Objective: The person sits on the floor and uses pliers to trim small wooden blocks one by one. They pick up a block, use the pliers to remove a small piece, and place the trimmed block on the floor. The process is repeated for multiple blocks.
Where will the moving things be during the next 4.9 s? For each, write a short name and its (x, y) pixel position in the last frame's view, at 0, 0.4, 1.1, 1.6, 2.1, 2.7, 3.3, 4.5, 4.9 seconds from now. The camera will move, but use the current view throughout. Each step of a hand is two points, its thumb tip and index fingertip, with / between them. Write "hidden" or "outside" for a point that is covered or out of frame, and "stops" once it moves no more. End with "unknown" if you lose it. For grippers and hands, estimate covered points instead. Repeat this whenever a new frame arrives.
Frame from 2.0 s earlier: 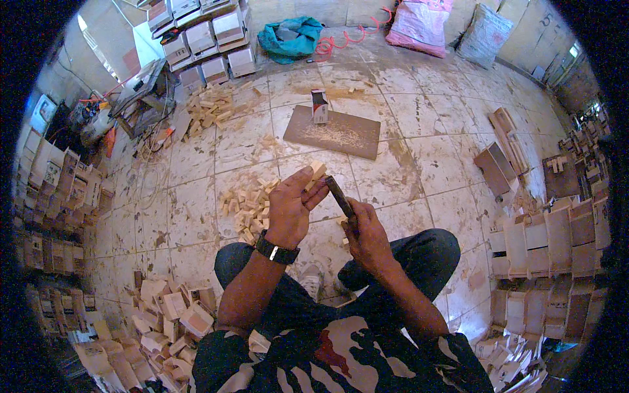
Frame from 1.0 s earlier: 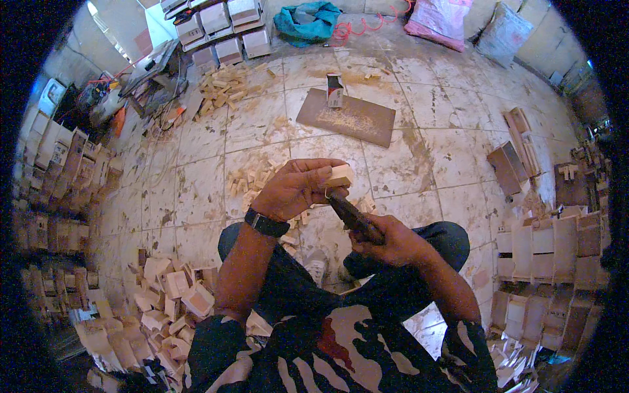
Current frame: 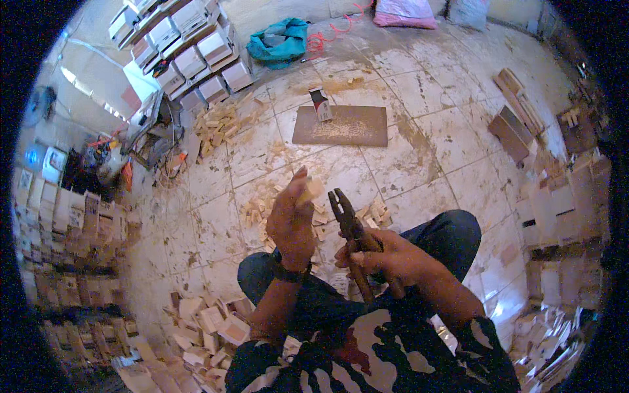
pliers: (356, 236) (359, 255) (364, 268) (359, 262) (358, 245) (350, 240) (353, 233) (365, 230) (364, 232)
small wooden block: (310, 192) (347, 275) (351, 283) (347, 279) (292, 231) (303, 220) (322, 211) (337, 207) (337, 208)
left hand: (310, 195)/(300, 179) (329, 281)/(346, 283) (315, 295)/(335, 290) (316, 288)/(336, 280) (294, 237)/(289, 217) (298, 232)/(290, 206) (314, 225)/(306, 203) (330, 219)/(320, 199) (325, 220)/(319, 199)
right hand: (353, 259)/(343, 246) (372, 286)/(357, 247) (386, 296)/(364, 264) (388, 279)/(368, 258) (369, 277)/(361, 252) (349, 263)/(351, 234) (351, 258)/(353, 233) (353, 247)/(359, 236) (353, 252)/(358, 238)

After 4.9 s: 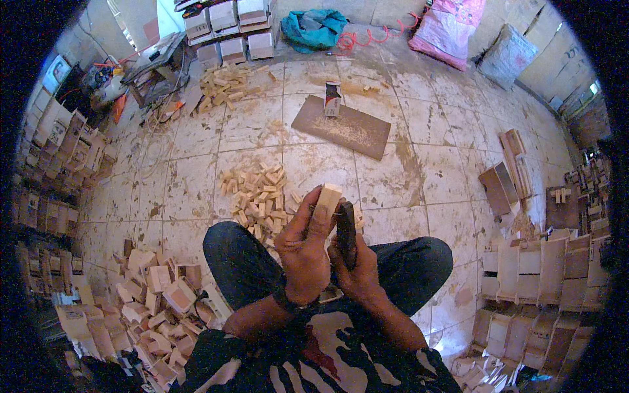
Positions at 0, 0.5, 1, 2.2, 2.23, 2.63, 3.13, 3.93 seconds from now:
pliers: (346, 233) (351, 224) (447, 206) (449, 213) (449, 212) (441, 210) (439, 211) (440, 205)
small wooden block: (327, 201) (327, 200) (324, 191) (348, 186) stops
small wooden block: hidden hidden hidden (298, 202) (301, 200) (320, 190) (312, 188) (302, 186)
left hand: (320, 208)/(317, 187) (319, 207)/(318, 182) (326, 197)/(325, 187) (301, 206)/(300, 194) (304, 205)/(303, 192) (328, 198)/(322, 183) (285, 183)/(277, 182) (311, 186)/(308, 184)
right hand: (330, 249)/(338, 236) (333, 250)/(338, 230) (436, 204)/(435, 188) (444, 208)/(442, 200) (443, 208)/(441, 200) (435, 205)/(434, 196) (429, 207)/(431, 198) (425, 207)/(431, 200)

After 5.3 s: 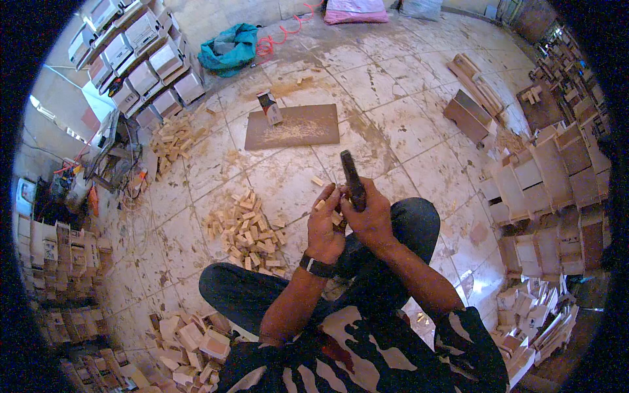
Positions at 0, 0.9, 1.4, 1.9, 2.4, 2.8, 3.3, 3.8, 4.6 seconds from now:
pliers: (354, 183) (356, 192) (345, 203) (349, 202) (358, 191) (352, 193) (352, 199) (329, 204) (323, 205)
small wooden block: (322, 205) (311, 209) (312, 208) (316, 201) (327, 203) (331, 208) (329, 208) (289, 205) (293, 203)
left hand: (337, 194)/(336, 184) (295, 196)/(312, 192) (301, 198)/(307, 188) (311, 204)/(307, 189) (326, 215)/(322, 202) (331, 220)/(327, 201) (330, 214)/(324, 202) (278, 201)/(288, 197) (281, 199)/(292, 195)
right hand: (342, 199)/(351, 184) (340, 211)/(344, 199) (335, 226)/(336, 210) (337, 222)/(340, 208) (339, 205)/(347, 193) (332, 211)/(343, 196) (335, 205)/(341, 200) (332, 222)/(331, 203) (338, 220)/(333, 199)

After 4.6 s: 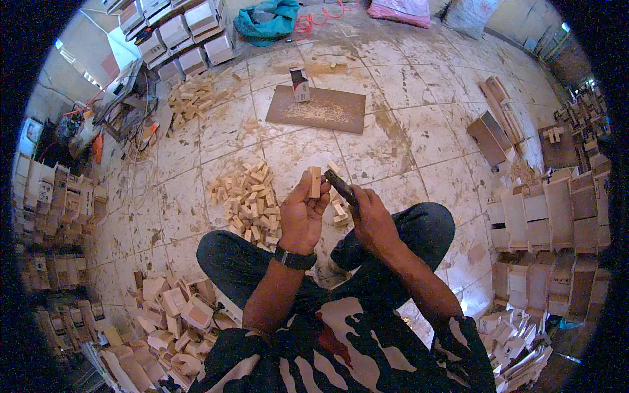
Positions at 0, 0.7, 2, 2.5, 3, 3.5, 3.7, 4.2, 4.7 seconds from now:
pliers: (343, 191) (341, 195) (335, 210) (337, 217) stops
small wooden block: (314, 183) (311, 199) (311, 216) (308, 225) (310, 223) stops
left hand: (303, 176)/(314, 174) (313, 183)/(318, 180) (305, 200)/(313, 204) (305, 210)/(309, 213) (307, 207)/(308, 199) stops
right hand: (355, 210)/(354, 187) (353, 214)/(353, 201) (340, 235)/(336, 214) (344, 244)/(333, 218) (343, 246)/(334, 219) (344, 250)/(335, 230) stops

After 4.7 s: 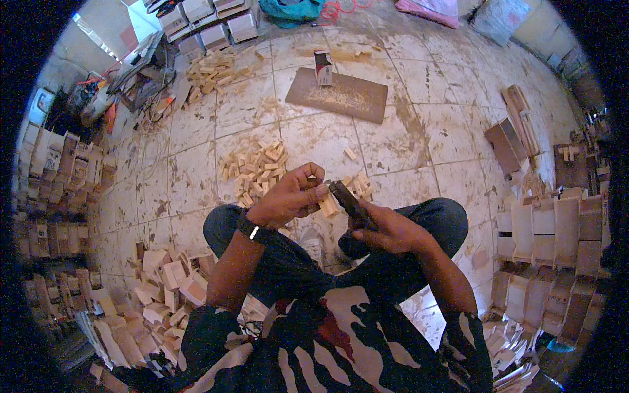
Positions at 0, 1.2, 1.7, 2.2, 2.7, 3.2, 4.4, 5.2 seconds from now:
pliers: (352, 205) (349, 189) (379, 181) (450, 163) (463, 171) (456, 164) (434, 172) (431, 170)
small wooden block: (328, 204) (332, 190) (328, 191) (333, 184) stops
left hand: (329, 188)/(323, 184) (329, 177)/(325, 178) (327, 183)/(311, 178) (351, 186)/(347, 182) (285, 176)/(282, 165) (280, 161)/(280, 155) (281, 126)/(283, 129) (288, 186)/(285, 187)
right hand: (358, 236)/(350, 213) (366, 205)/(362, 182) (367, 198)/(372, 184) (442, 157)/(446, 139) (457, 162)/(460, 150) (453, 160)/(455, 150) (417, 174)/(424, 158) (417, 171)/(423, 161)

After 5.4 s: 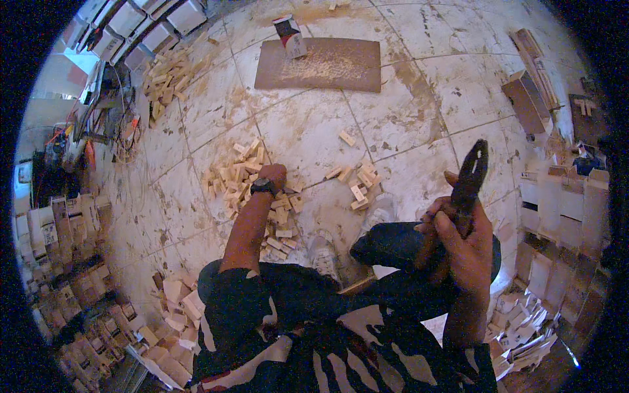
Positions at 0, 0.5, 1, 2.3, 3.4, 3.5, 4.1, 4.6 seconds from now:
pliers: (460, 204) (439, 177) (429, 198) (375, 230) (352, 275) (351, 278) (343, 281) (353, 270)
small wooden block: hidden (363, 175) (364, 214) (352, 235) (293, 229) (292, 231) (287, 245) (286, 268)
left hand: (282, 175)/(279, 177) (366, 154)/(370, 159) (370, 202)/(381, 190) (358, 236)/(360, 220) (287, 235)/(286, 207) (284, 236)/(283, 207) (287, 248)/(272, 238) (298, 272)/(274, 249)
right hand: (438, 215)/(446, 182) (414, 195)/(436, 172) (404, 211)/(421, 194) (372, 255)/(377, 233) (356, 313)/(350, 283) (356, 316)/(349, 286) (343, 324)/(337, 295) (354, 312)/(353, 281)

